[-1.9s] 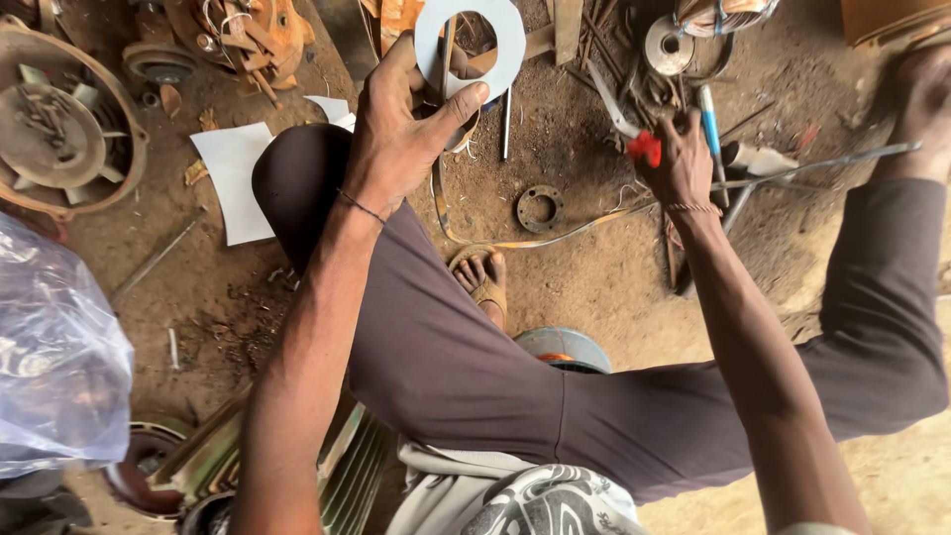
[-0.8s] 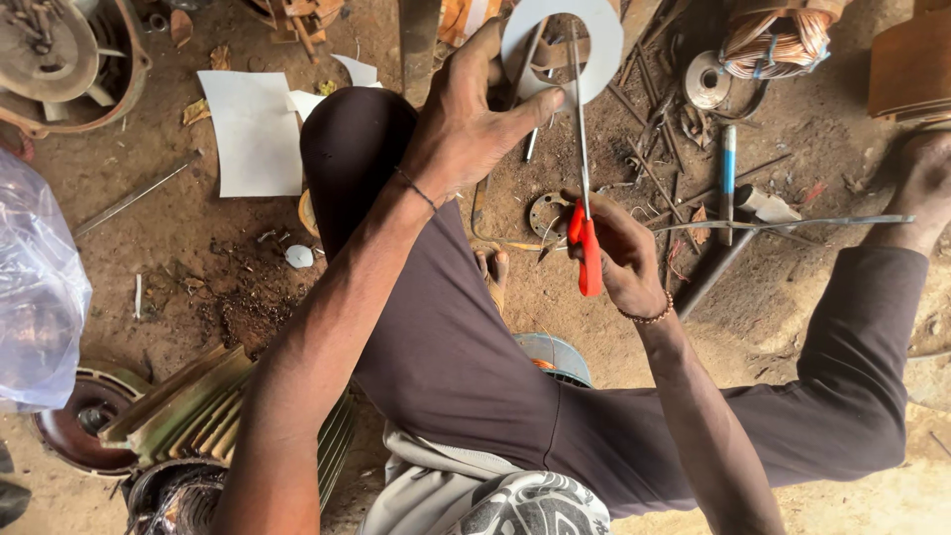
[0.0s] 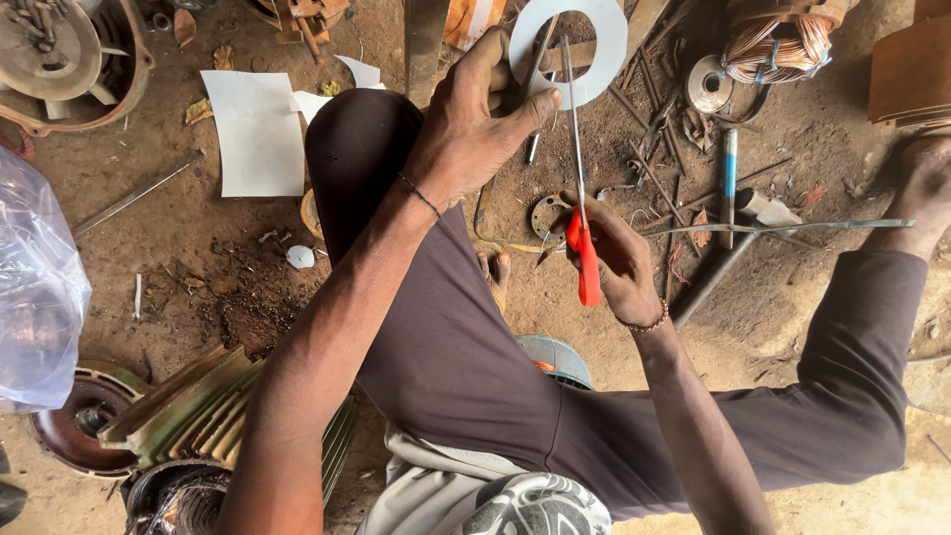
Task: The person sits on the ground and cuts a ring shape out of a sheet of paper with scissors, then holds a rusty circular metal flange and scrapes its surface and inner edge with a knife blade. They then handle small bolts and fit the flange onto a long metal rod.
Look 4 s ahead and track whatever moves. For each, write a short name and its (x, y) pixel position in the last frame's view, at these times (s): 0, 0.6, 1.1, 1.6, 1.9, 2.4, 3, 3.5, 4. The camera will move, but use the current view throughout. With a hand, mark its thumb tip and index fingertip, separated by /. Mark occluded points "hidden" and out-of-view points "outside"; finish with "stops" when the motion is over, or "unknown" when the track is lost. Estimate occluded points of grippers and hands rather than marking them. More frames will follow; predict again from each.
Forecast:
red-handled scissors: (581, 211) (575, 205) (597, 215) (678, 207) (694, 173) (684, 138) (634, 188) (621, 198) (616, 182)
white paper ring: (568, 46) (569, 47) (557, 40) (555, 44) (554, 37) (558, 29) (549, 36) (550, 34) (546, 28)
left hand: (557, 100)/(536, 65) (553, 101)/(535, 60) (545, 94)/(524, 59) (539, 96)/(493, 14) (534, 89)/(512, 36) (542, 71)/outside (558, 111)/(528, 54) (535, 109)/(544, 59) (538, 101)/(536, 63)
right hand: (582, 260)/(571, 197) (570, 254)/(569, 195) (598, 260)/(581, 213) (728, 256)/(662, 216) (739, 211)/(705, 176) (696, 151)/(693, 128) (670, 229)/(607, 201) (619, 236)/(598, 195) (624, 210)/(599, 171)

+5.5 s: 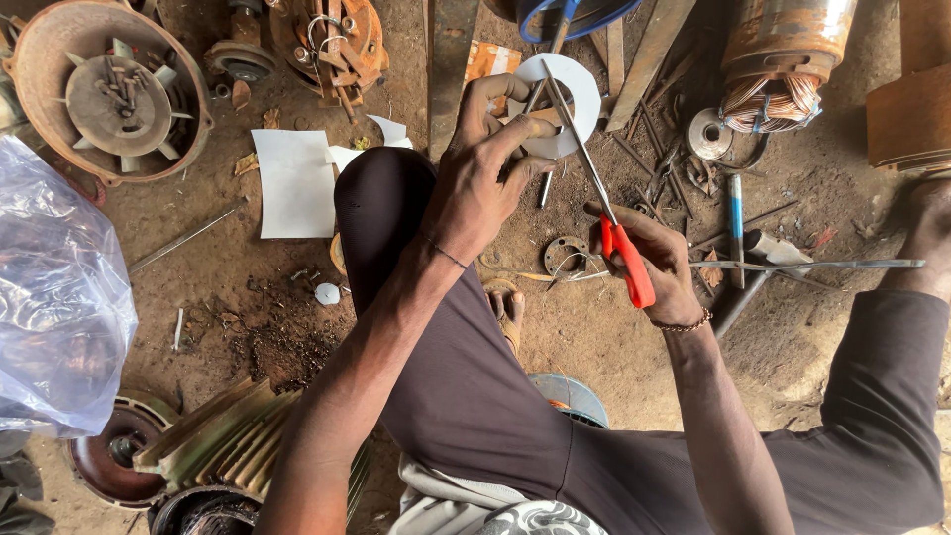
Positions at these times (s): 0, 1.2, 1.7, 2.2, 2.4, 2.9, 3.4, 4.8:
red-handled scissors: (609, 217) (600, 244) (568, 224) (562, 233) (576, 227) (593, 254) (638, 276) (638, 276)
white paper ring: (554, 106) (547, 100) (524, 99) (520, 102) (527, 101) (521, 102) (527, 87) (570, 24)
left hand: (550, 165)/(548, 131) (543, 164)/(539, 126) (527, 159)/(527, 117) (526, 160)/(522, 127) (529, 163)/(526, 126) (519, 159)/(517, 127) (513, 162)/(506, 105) (557, 16)/outside
right hand: (609, 256)/(596, 206) (611, 289)/(594, 235) (584, 263)/(588, 223) (565, 266)/(557, 229) (579, 270)/(587, 226) (578, 230)/(587, 217) (541, 91)/(544, 81) (599, 8)/(633, 20)

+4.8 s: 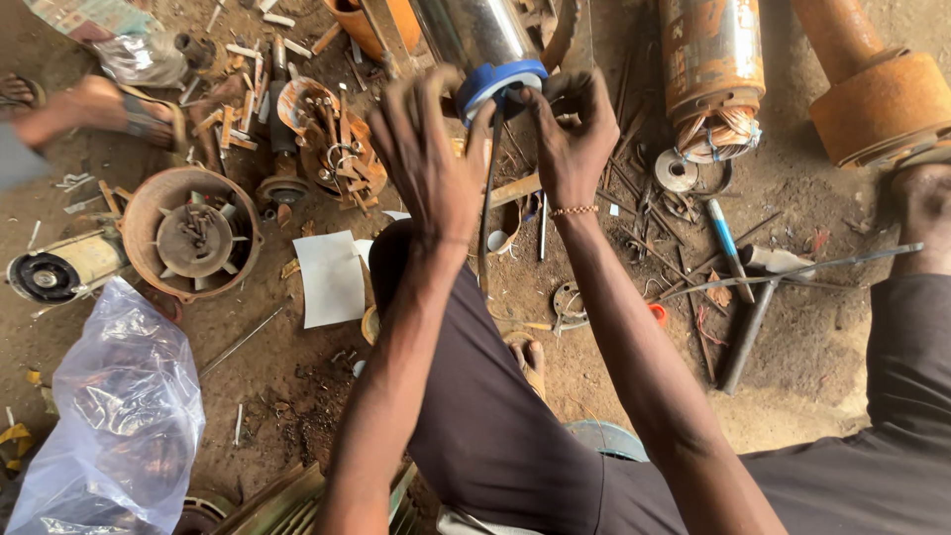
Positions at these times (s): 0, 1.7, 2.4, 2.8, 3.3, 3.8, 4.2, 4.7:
red-handled scissors: (654, 311) (654, 311) (654, 311) (654, 311) (654, 311) (654, 311) (654, 311) (632, 298)
rusty metal flange: (571, 302) (571, 302) (571, 302) (571, 302) (571, 302) (621, 287) (592, 251) (572, 247)
left hand: (491, 97)/(445, 74) (490, 99)/(478, 86) (487, 103)/(469, 69) (471, 108)/(422, 49) (567, 247)/(558, 209) (584, 226)/(575, 196) (602, 218)/(606, 210) (561, 208)/(592, 204)
right hand: (526, 86)/(552, 88) (539, 106)/(557, 104) (545, 134)/(560, 133) (579, 332)/(593, 342) (600, 268)/(601, 254) (604, 272)/(612, 257) (607, 292)/(613, 279) (640, 324)/(639, 275)

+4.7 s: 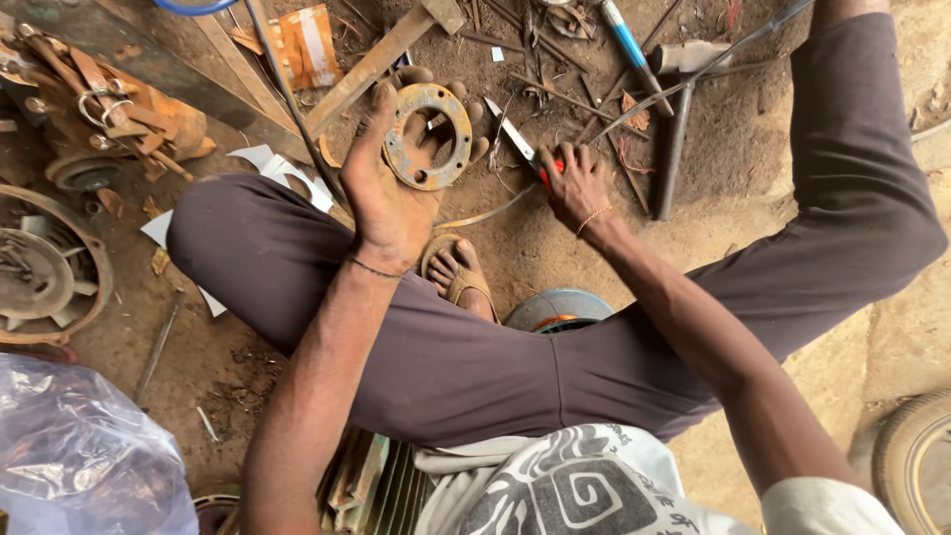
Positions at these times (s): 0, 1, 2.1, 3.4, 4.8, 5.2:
red-handled scissors: (535, 160) (613, 271) stops
rusty metal flange: (428, 137) (437, 155) (462, 177) (453, 251) (450, 270) (453, 268)
long flat electric cable: (505, 205) (550, 161) (395, 323) (458, 250) (597, 208) (606, 159)
left hand: (377, 96)/(423, 72) (376, 110)/(419, 97) (372, 112)/(451, 113) (452, 239)/(536, 209) (451, 257)/(546, 238) (452, 226)/(554, 178)
right hand: (554, 183)/(537, 129) outside (478, 214)/(469, 178) (521, 257)/(523, 240) (528, 303)/(514, 287) (558, 268)/(550, 253)

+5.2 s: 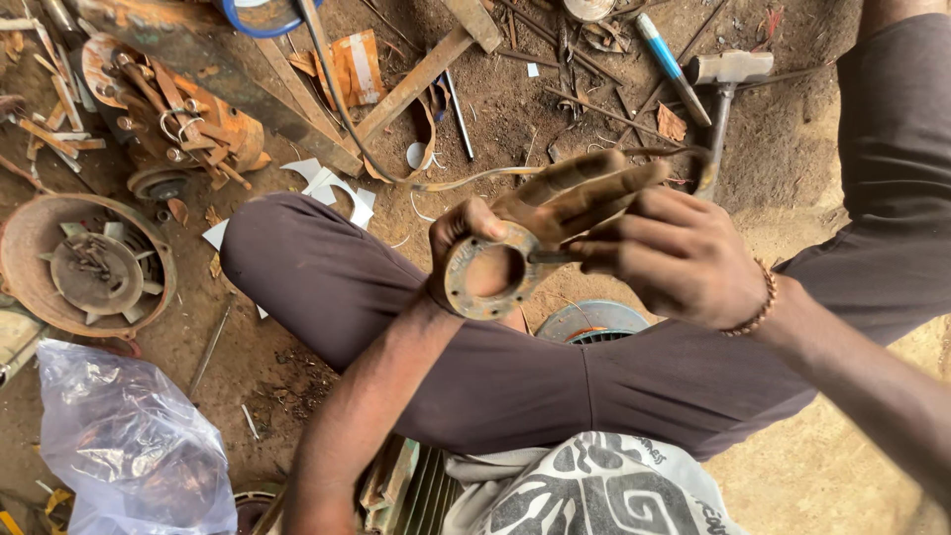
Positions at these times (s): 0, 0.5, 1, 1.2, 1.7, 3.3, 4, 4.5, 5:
red-handled scissors: (650, 280) (650, 280) (650, 280) (650, 280) (650, 280) hidden (677, 237) (605, 314) (589, 305)
rusty metal flange: (490, 272) (477, 283) (468, 292) (474, 265) (509, 263) (660, 212) (553, 174) (576, 208) (572, 210)
long flat electric cable: (646, 152) (475, 227) (466, 224) (631, 214) (623, 240) (630, 197) stops
left hand: (490, 223)/(593, 177) (480, 258)/(574, 182) (487, 255)/(573, 148) (476, 230)/(560, 102) (511, 230)/(530, 88) (599, 179)/(647, 148) (500, 124)/(580, 115) (542, 152)/(601, 184) (545, 163)/(590, 192)
right hand: (596, 269)/(588, 253) (670, 272)/(668, 246) (644, 270)/(651, 242) (628, 237)/(671, 184) (530, 271)/(535, 258) (641, 226)/(649, 193) (676, 192)/(671, 188) (612, 272)/(605, 293) (600, 275)/(593, 281)

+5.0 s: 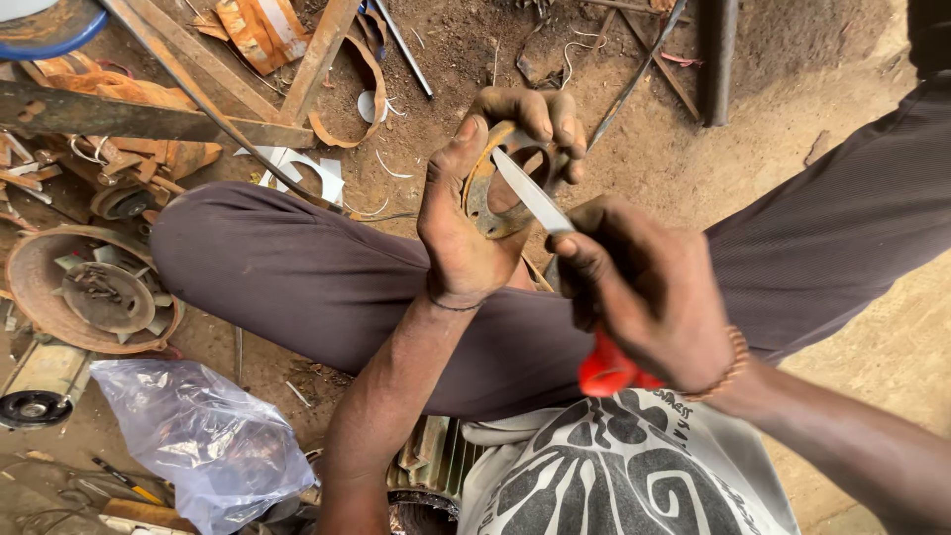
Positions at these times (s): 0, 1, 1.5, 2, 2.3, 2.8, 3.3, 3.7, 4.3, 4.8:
red-handled scissors: (576, 260) (589, 297) (585, 307) (600, 304) (576, 293) (561, 293) (609, 284) (640, 282) (598, 281) (581, 251)
rusty metal flange: (511, 180) (484, 184) (493, 190) (489, 192) (489, 191) (465, 181) (485, 196) (501, 209) (498, 204) (487, 193)
left hand: (461, 126)/(531, 150) (433, 136)/(506, 147) (450, 142)/(520, 158) (447, 142)/(516, 155) (441, 139)/(509, 159) (407, 121)/(471, 142) (428, 130)/(534, 134) (466, 139)/(566, 128) (465, 139)/(537, 149) (436, 122)/(510, 125)
right hand: (570, 243)/(567, 247) (551, 238)/(541, 273) (562, 250)/(559, 289) (567, 254)/(569, 292) (550, 257)/(549, 275) (548, 260)/(537, 273) (578, 252)/(584, 254) (576, 238)/(601, 253) (568, 246)/(569, 260) (580, 236)/(576, 231)

